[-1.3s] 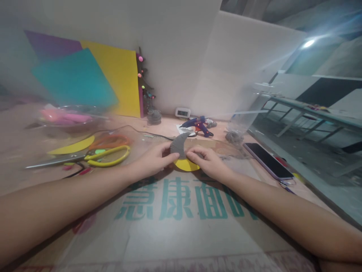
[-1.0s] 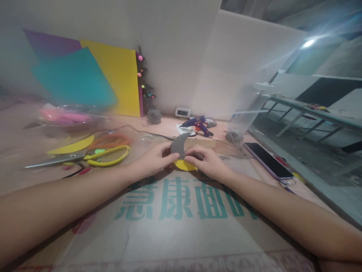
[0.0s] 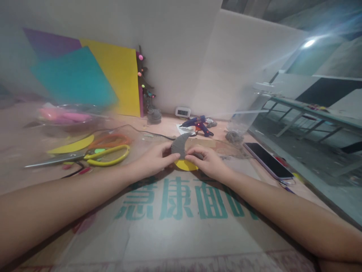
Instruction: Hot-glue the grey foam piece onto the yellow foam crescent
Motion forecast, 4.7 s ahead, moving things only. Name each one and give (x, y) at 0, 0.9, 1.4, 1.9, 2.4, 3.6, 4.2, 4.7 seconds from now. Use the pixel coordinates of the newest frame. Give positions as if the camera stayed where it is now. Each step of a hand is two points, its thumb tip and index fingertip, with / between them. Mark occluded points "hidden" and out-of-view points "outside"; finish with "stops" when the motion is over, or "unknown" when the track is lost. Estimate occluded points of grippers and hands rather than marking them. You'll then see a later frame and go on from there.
left hand: (181, 155)/(182, 156) (183, 155)/(182, 156) (180, 151)/(175, 160) (179, 147)/(173, 159) (179, 149)/(174, 159) (180, 149)/(174, 158) (181, 151)/(178, 157) (181, 150)/(177, 156)

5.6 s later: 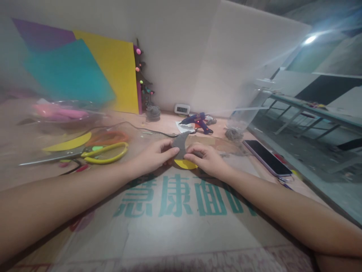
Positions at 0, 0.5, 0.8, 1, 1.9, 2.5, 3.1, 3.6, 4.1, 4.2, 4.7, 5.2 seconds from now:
right hand: (184, 156)/(186, 160) (187, 150)/(187, 157) (185, 154)/(186, 157) (186, 154)/(187, 158) (185, 153)/(187, 157) (185, 154)/(187, 158) (189, 147)/(187, 154) (187, 152)/(188, 157) stops

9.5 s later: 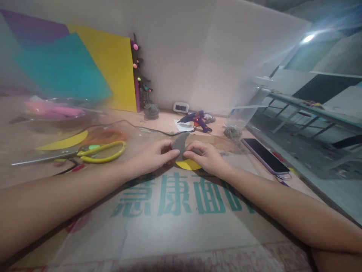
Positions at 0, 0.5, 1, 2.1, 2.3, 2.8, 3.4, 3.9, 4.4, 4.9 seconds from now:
grey and yellow foam crescent: (181, 154) (181, 154) (181, 154) (180, 139) (180, 140) (176, 144) (176, 142) (176, 144) stops
blue hot glue gun: (195, 118) (195, 118) (195, 118) (195, 118) (195, 118) (195, 118) (195, 118) (195, 118) (195, 117) (213, 111)
left hand: (181, 151)/(175, 157) (181, 150)/(177, 156) (181, 151)/(176, 157) (173, 138)/(172, 139) (174, 138)/(173, 143) (174, 137)/(168, 151) (171, 134)/(167, 148) (171, 136)/(167, 148) (173, 137)/(167, 152) (173, 138)/(168, 151)
right hand: (184, 153)/(186, 157) (184, 152)/(186, 157) (184, 152)/(186, 154) (193, 143)/(193, 139) (194, 146)/(196, 147) (186, 157)/(182, 157) (193, 149)/(190, 144) (212, 126)/(215, 120) (196, 127)/(197, 124) (205, 121)/(204, 128)

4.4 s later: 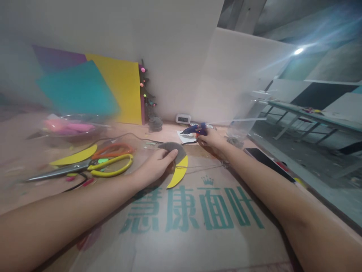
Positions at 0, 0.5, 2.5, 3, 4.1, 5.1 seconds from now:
grey and yellow foam crescent: (181, 157) (181, 158) (174, 152) (174, 150) (176, 150) (177, 152)
blue hot glue gun: (198, 129) (215, 125) (209, 157) (206, 183) hidden (210, 166)
left hand: (178, 150)/(173, 164) (178, 151)/(173, 164) (170, 145)/(167, 148) (170, 143)/(167, 147) (172, 145)/(168, 150) (172, 146)/(170, 149)
right hand: (198, 138)/(200, 135) (207, 133)/(207, 139) (205, 163)/(206, 159) (204, 189)/(201, 180) unknown

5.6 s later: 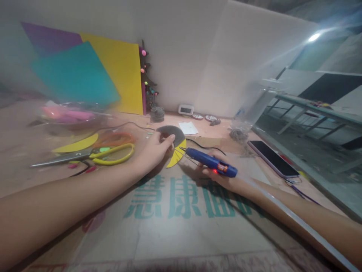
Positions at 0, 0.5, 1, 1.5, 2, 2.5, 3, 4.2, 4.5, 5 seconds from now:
grey and yellow foam crescent: (180, 142) (181, 142) (180, 142) (182, 141) (180, 139) (178, 138) (181, 139) (196, 158) (199, 154) (199, 154)
blue hot glue gun: (211, 162) (212, 160) (216, 146) (218, 145) (220, 143) (213, 167) (222, 161) (218, 146) (221, 145) (220, 145)
left hand: (175, 136)/(172, 141) (176, 137)/(173, 140) (175, 134)/(172, 139) (179, 135)/(176, 138) (175, 134)/(174, 139) (173, 132)/(172, 134) (175, 133)/(173, 137) (193, 164)/(189, 159) (189, 160)/(187, 159) (189, 167)/(196, 165)
right hand: (202, 170)/(203, 167) (203, 165)/(208, 165) (211, 149)/(202, 159) (212, 149)/(199, 147) (213, 146)/(205, 161) (204, 176)/(202, 173) (209, 168)/(211, 161) (204, 154)/(205, 160) stops

